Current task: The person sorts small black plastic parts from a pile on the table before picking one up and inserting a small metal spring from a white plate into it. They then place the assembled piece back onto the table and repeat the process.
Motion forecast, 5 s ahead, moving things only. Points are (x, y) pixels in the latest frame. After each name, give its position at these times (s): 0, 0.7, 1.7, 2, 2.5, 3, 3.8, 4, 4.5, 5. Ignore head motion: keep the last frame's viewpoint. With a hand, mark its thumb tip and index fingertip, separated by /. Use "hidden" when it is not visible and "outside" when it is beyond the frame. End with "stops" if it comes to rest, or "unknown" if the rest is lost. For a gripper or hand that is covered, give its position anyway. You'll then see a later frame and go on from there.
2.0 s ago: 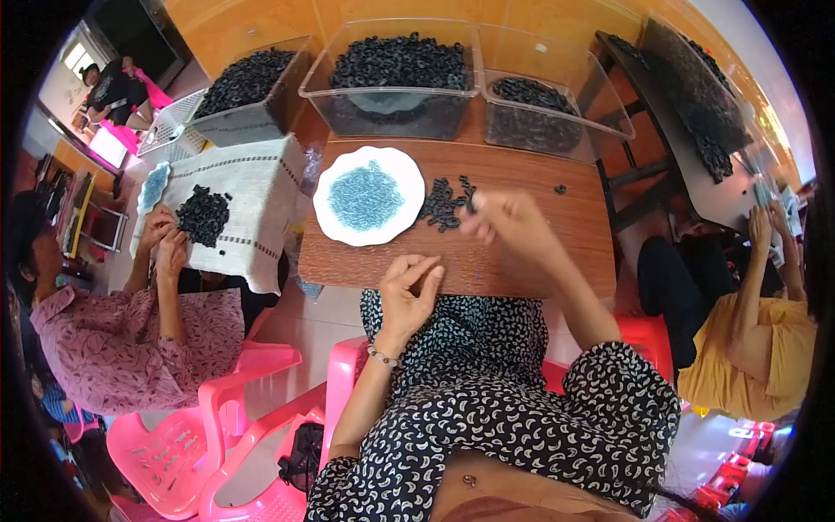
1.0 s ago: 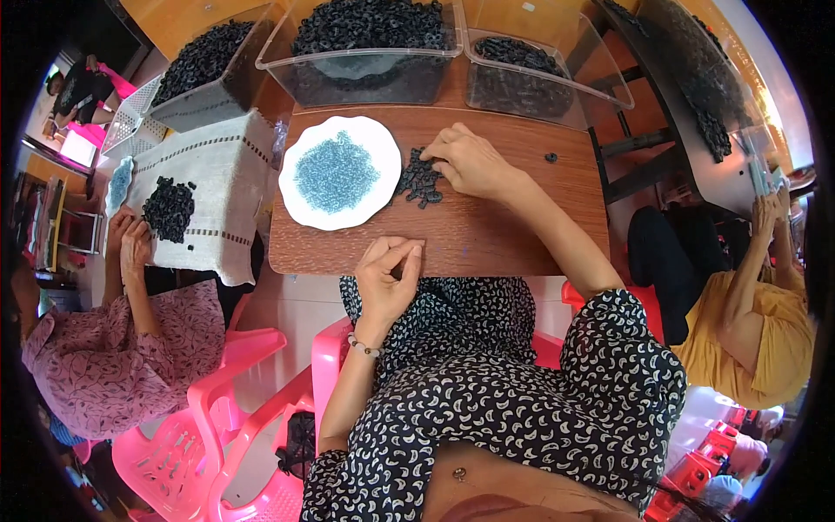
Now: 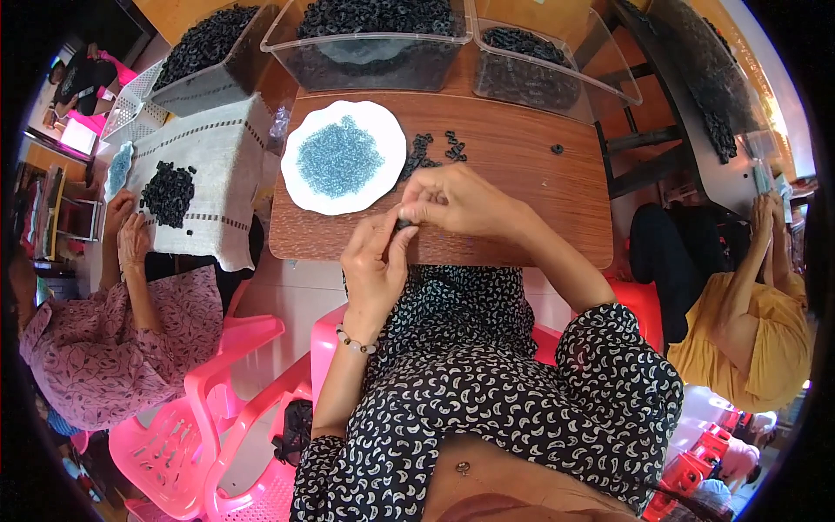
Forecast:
black plastic cord-lock housing: (402, 224) hidden hidden hidden (359, 185) (383, 205) (406, 215) (409, 217) (413, 219) (416, 223)
small metal spring: hidden hidden hidden hidden (364, 166) (398, 195) hidden hidden hidden hidden
left hand: (408, 230)/(401, 205) (368, 223)/(366, 212) (329, 203)/(330, 195) (329, 186)/(334, 175) (361, 191)/(347, 162) (366, 204)/(388, 190) (395, 213)/(410, 204) (396, 215)/(412, 205) (401, 215)/(417, 209) (402, 220)/(418, 212)
right hand: (407, 216)/(412, 207) (368, 173)/(366, 168) (356, 159)/(358, 154) (349, 136)/(351, 134) (369, 156)/(359, 160) (407, 188)/(399, 187) (416, 224)/(416, 222) (418, 224)/(418, 222) (426, 219)/(427, 219) (426, 231)/(425, 213)

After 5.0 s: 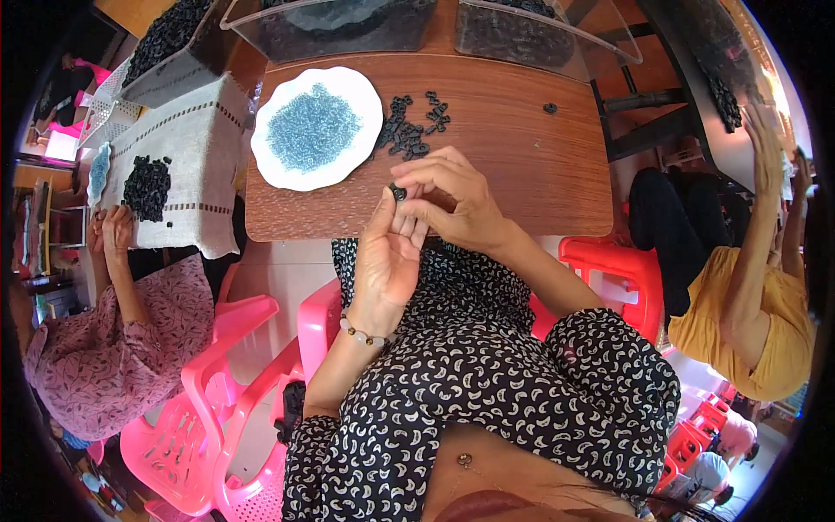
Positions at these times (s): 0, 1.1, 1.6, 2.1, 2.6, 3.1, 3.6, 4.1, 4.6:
black plastic cord-lock housing: (398, 193) (411, 212) (406, 202) (414, 212) (424, 218) (429, 219) (427, 215) (424, 218) (429, 226)
small black plastic plunger: hidden hidden (429, 184) (424, 208) (428, 209) (432, 210) (436, 211) (434, 215) hidden
left hand: (382, 192)/(399, 181) (397, 204)/(423, 201) (412, 207)/(414, 186) (419, 216)/(420, 193) (425, 222)/(427, 204) (422, 223)/(431, 204) (433, 221)/(432, 196) (428, 222)/(428, 203) (430, 227)/(434, 210)
right hand: (408, 202)/(405, 182) (450, 121)/(450, 111) (439, 183)/(433, 176) (432, 206)/(428, 202) (440, 216)/(446, 213) (444, 217)/(454, 217) (445, 209)/(446, 210) (444, 216)/(444, 214) (443, 225)/(448, 229)

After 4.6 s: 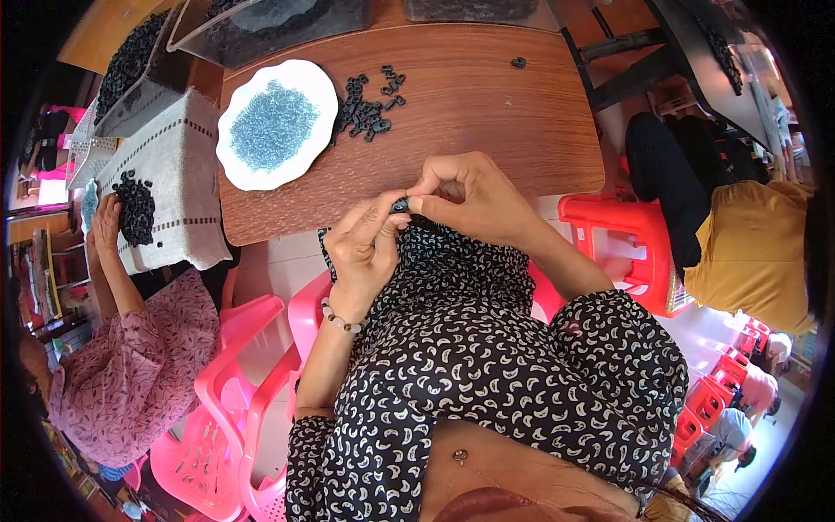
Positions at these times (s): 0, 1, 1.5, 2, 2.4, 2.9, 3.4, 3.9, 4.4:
black plastic cord-lock housing: (399, 206) (424, 209) (417, 200) (407, 184) hidden hidden hidden hidden hidden
black plastic cord-lock housing: hidden hidden hidden hidden hidden hidden hidden (366, 180) (333, 187)
left hand: (401, 207)/(402, 188) (428, 219)/(426, 192) (427, 214)/(419, 186) (418, 196)/(401, 166) (385, 176)/(386, 169) (389, 177)/(389, 167) (376, 174)/(382, 169) (363, 183)/(362, 159) (326, 188)/(329, 168)
right hand: (414, 203)/(421, 206) (444, 198)/(404, 213) (442, 168)/(399, 201) (413, 161)/(410, 165) outside (389, 131)/(392, 114) (388, 124)/(386, 113) (375, 192)/(367, 171) (325, 139)/(326, 128)

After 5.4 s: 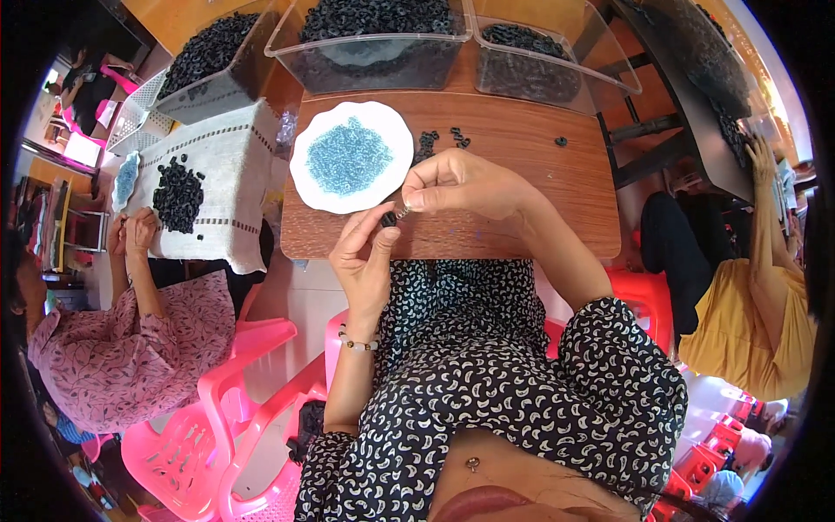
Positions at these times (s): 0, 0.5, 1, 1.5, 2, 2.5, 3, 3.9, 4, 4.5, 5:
black plastic cord-lock housing: (389, 219) (408, 229) (420, 228) (421, 225) (429, 225) (443, 237) (450, 242) (456, 254) (456, 254) (457, 247) (465, 244)
small black plastic plunger: hidden hidden hidden hidden (461, 206) (457, 230) (458, 239) hidden hidden hidden hidden
left hand: (397, 225)/(388, 201) (416, 234)/(410, 215) (425, 233)/(423, 214) (425, 233)/(424, 216) (435, 231)/(432, 210) (451, 245)/(446, 222) (453, 248)/(452, 230) (455, 259)/(457, 243) (455, 260)/(457, 244) (459, 253)/(458, 236) (464, 253)/(465, 231)
right hand: (407, 203)/(416, 214) (417, 220)/(422, 217) (475, 152)/(473, 148) (462, 176)/(462, 166) (466, 199)/(452, 197) (468, 231)/(460, 227) (469, 240)/(470, 238) (469, 255)/(474, 255) (469, 256)/(472, 255) (471, 246)/(473, 244) (485, 233)/(442, 239)

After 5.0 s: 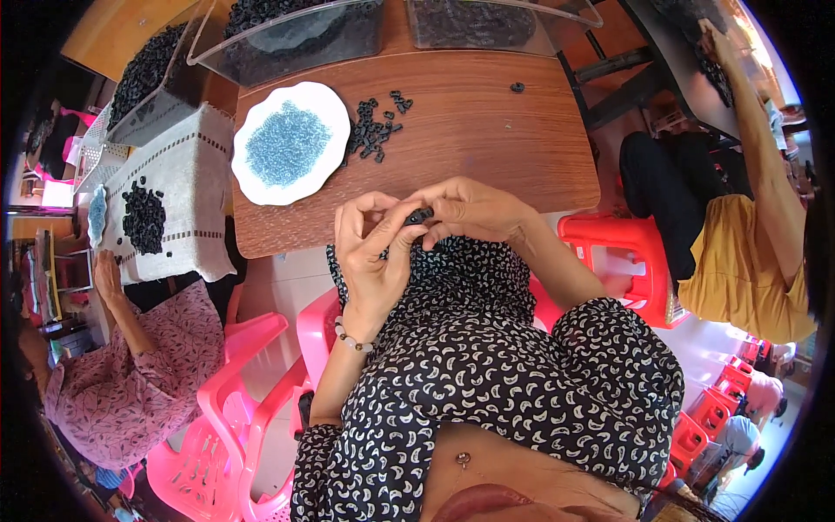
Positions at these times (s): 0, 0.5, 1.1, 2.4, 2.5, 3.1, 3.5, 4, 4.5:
black plastic cord-lock housing: (417, 217) (425, 225) (416, 220) (404, 207) (404, 207) (408, 210) (402, 205) (402, 194) hidden
left hand: (419, 226)/(416, 202) (427, 232)/(426, 208) (417, 224)/(416, 204) (413, 221)/(398, 197) (413, 221)/(397, 197) (411, 222)/(406, 196) (404, 213)/(398, 191) (408, 205)/(399, 183) (382, 196)/(382, 188)
right hand: (436, 202)/(394, 214) (437, 207)/(401, 226) (431, 200)/(400, 223) (412, 181)/(406, 193) (409, 184)/(404, 194) (415, 191)/(394, 212) (406, 189)/(393, 210) (409, 184)/(413, 180) outside

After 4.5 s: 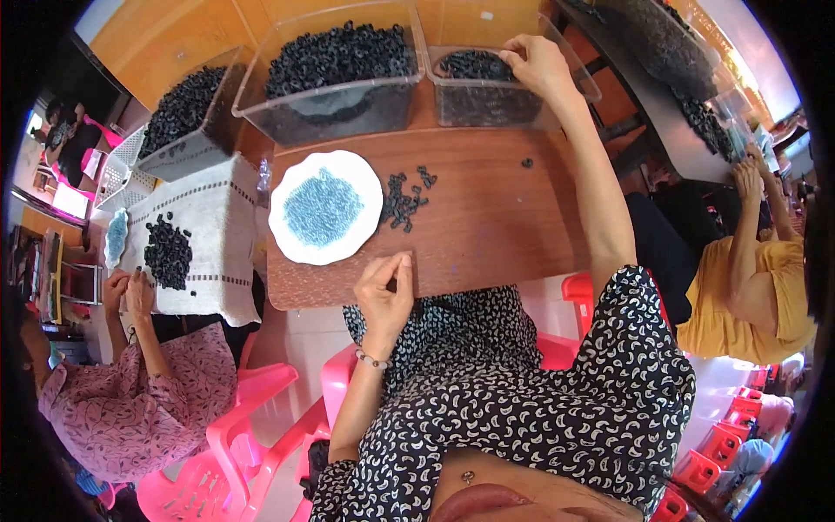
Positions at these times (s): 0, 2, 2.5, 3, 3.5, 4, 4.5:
handful of black plastic parts: hidden (374, 60) (377, 32) (466, 132) (444, 189) (453, 195) (453, 195)
right hand: (503, 48)/(507, 48) (349, 41)/(358, 62) (357, 7)/(361, 25) (440, 88)/(456, 125) (427, 197)/(435, 190) (450, 180)/(436, 174) (492, 139)/(461, 151)

